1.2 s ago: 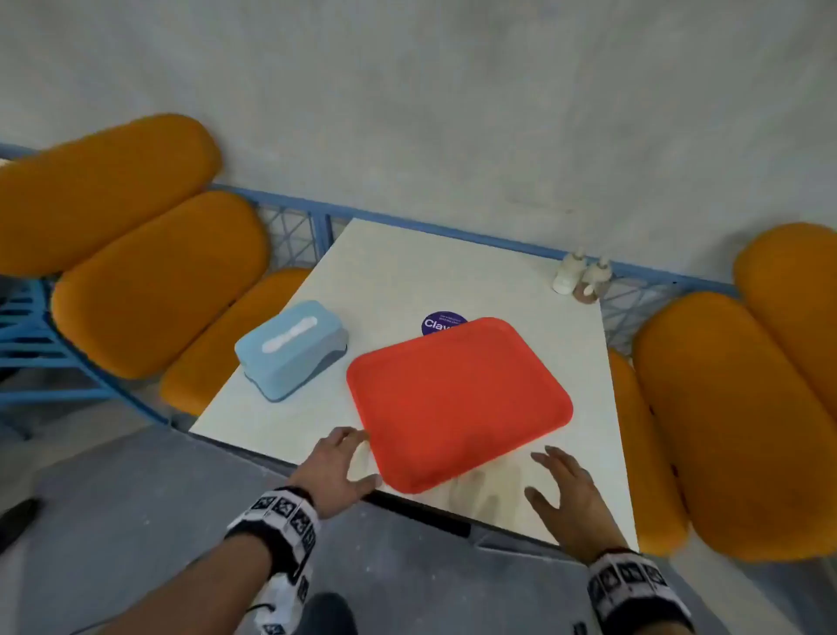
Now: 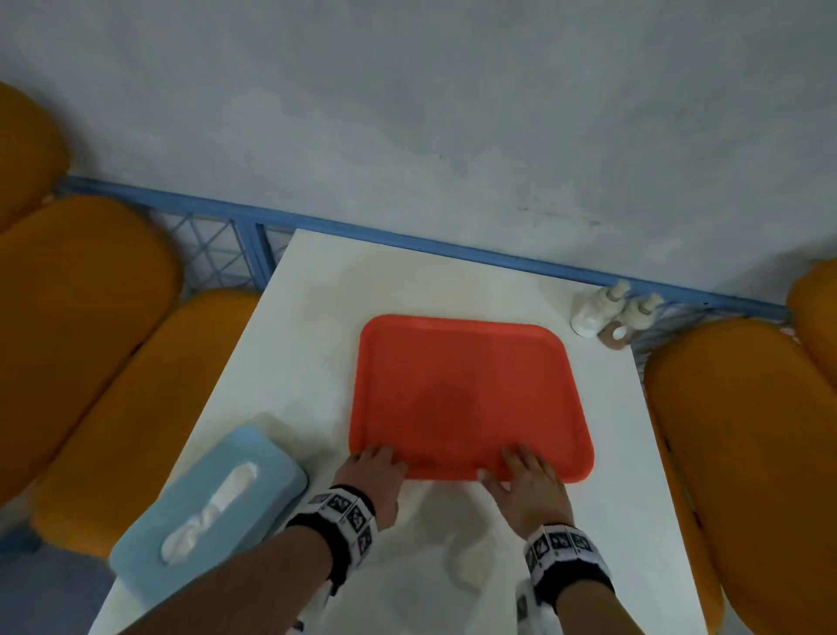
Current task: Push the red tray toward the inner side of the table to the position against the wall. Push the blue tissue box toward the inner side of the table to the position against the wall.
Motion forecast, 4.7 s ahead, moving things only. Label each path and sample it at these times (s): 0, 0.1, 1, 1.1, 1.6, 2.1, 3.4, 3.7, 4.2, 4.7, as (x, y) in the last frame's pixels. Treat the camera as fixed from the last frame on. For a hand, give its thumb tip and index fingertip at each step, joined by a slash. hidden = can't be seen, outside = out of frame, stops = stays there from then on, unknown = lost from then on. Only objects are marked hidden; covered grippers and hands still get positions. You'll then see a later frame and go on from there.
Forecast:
red plastic tray: (468, 397) (467, 389) (472, 320) (472, 317) stops
light blue tissue box: (209, 515) (209, 515) (209, 515) (209, 515) (209, 515) hidden (240, 506) (252, 494) (255, 502) (307, 426)
left hand: (391, 498)/(400, 467) (392, 482)/(397, 454) (416, 377)/(403, 346) (419, 367)/(406, 342) (423, 367)/(407, 340) (424, 357)/(409, 333) (239, 486)/(249, 438) (176, 631)/(183, 540) (157, 617)/(178, 532) (216, 462)/(229, 427)
right hand: (482, 469)/(504, 446) (489, 464)/(510, 437) (524, 384)/(535, 370) (524, 378)/(537, 364) (529, 385)/(538, 366) (527, 379)/(539, 360) (427, 593)/(429, 568) outside/(310, 628) (249, 569)/(250, 503) (298, 486)/(294, 448)

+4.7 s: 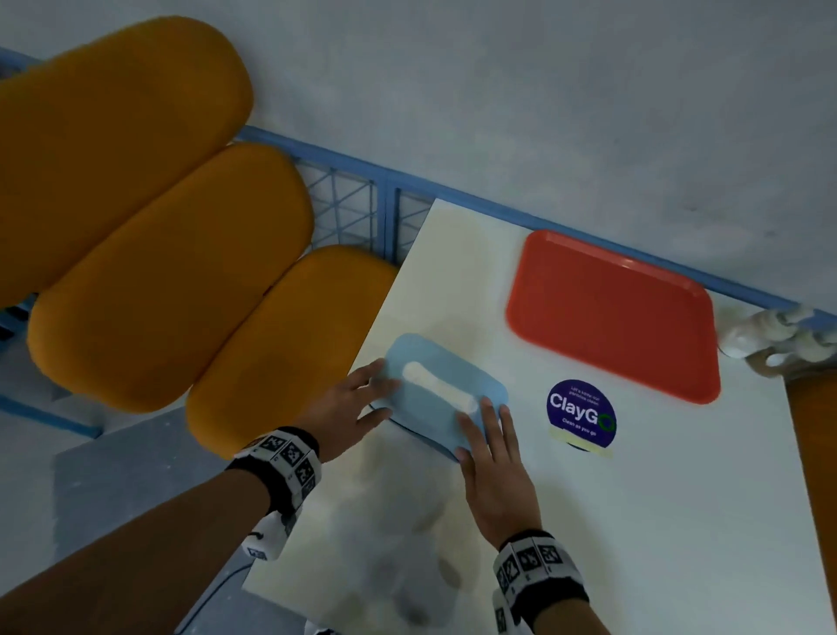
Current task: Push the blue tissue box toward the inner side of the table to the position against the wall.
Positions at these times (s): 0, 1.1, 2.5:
light blue tissue box: (442, 393) (473, 237) (481, 219)
left hand: (386, 412)/(396, 382) (449, 234)/(442, 214) (461, 215)/(443, 187)
right hand: (462, 450)/(460, 414) (500, 250)/(507, 226) (501, 229)/(528, 205)

